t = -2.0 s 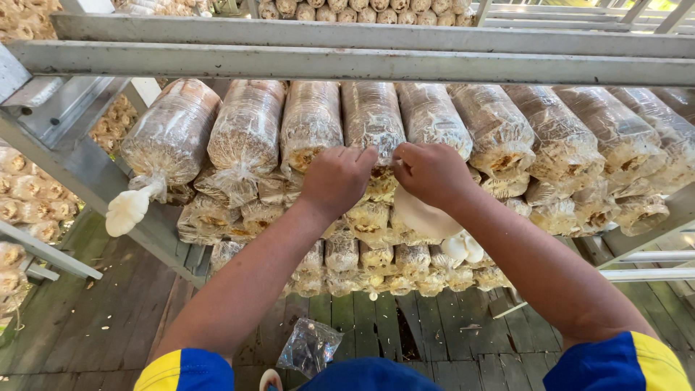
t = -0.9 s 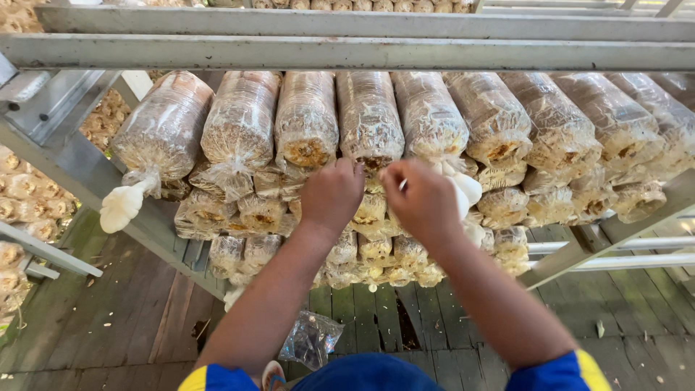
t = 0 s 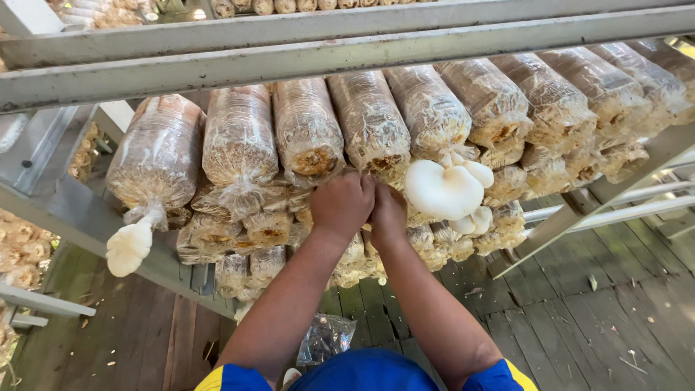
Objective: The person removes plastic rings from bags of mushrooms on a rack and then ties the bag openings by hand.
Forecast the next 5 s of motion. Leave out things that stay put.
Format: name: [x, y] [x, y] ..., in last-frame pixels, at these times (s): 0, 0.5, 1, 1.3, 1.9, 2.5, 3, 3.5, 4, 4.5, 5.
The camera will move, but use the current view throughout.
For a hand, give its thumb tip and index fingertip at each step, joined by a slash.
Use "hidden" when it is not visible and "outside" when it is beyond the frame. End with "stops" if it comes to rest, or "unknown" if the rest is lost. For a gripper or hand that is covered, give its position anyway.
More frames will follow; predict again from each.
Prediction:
left hand: [371, 179]/[357, 193] [361, 180]/[355, 197] [331, 240]/[333, 241] [361, 233]/[356, 225] [363, 216]/[362, 221] [356, 223]/[354, 227] [354, 232]/[351, 239] [365, 228]/[361, 240] [359, 227]/[359, 239] [365, 226]/[362, 239] [369, 230]/[365, 244]
right hand: [372, 188]/[365, 198] [381, 186]/[368, 196] [377, 252]/[370, 258] [390, 228]/[390, 219] [387, 212]/[385, 213] [385, 209]/[384, 209] [384, 207]/[383, 211] [371, 233]/[369, 245] [365, 229]/[365, 239] [368, 229]/[369, 238] [373, 231]/[369, 239]

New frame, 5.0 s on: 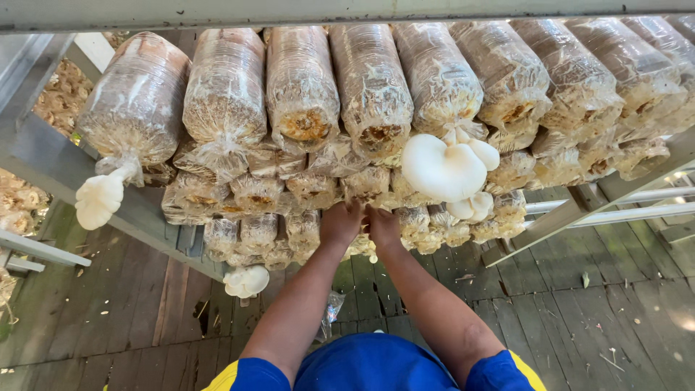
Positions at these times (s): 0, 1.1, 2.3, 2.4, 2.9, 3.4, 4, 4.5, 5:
left hand: [362, 206]/[358, 220] [371, 207]/[376, 216] [387, 201]/[391, 210] [388, 203]/[391, 210] [369, 190]/[376, 206] [371, 188]/[377, 198] [328, 211]/[331, 207] [300, 196]/[299, 190] [294, 194]/[288, 196]
right hand: [367, 207]/[363, 215] [386, 201]/[377, 208] [393, 196]/[392, 196] [395, 195]/[394, 196] [388, 191]/[388, 197] [384, 190]/[382, 190] [365, 209]/[364, 204] [313, 191]/[310, 186] [318, 191]/[321, 184]

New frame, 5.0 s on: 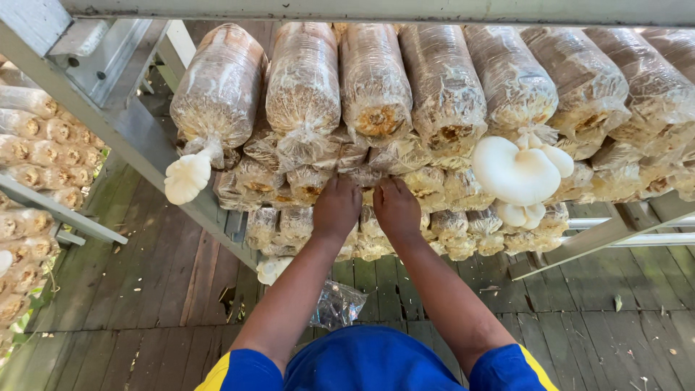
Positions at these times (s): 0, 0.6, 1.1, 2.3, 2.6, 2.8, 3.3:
left hand: [355, 188]/[348, 190] [358, 193]/[349, 204] [355, 196]/[348, 211] [351, 201]/[344, 211] [349, 198]/[345, 207] [357, 198]/[351, 212] [366, 201]/[363, 215]
right hand: [379, 187]/[382, 181] [385, 189]/[388, 183] [383, 191]/[388, 188] [355, 201]/[355, 211] [346, 215]/[351, 222] [361, 201]/[359, 208] [362, 204]/[363, 212]

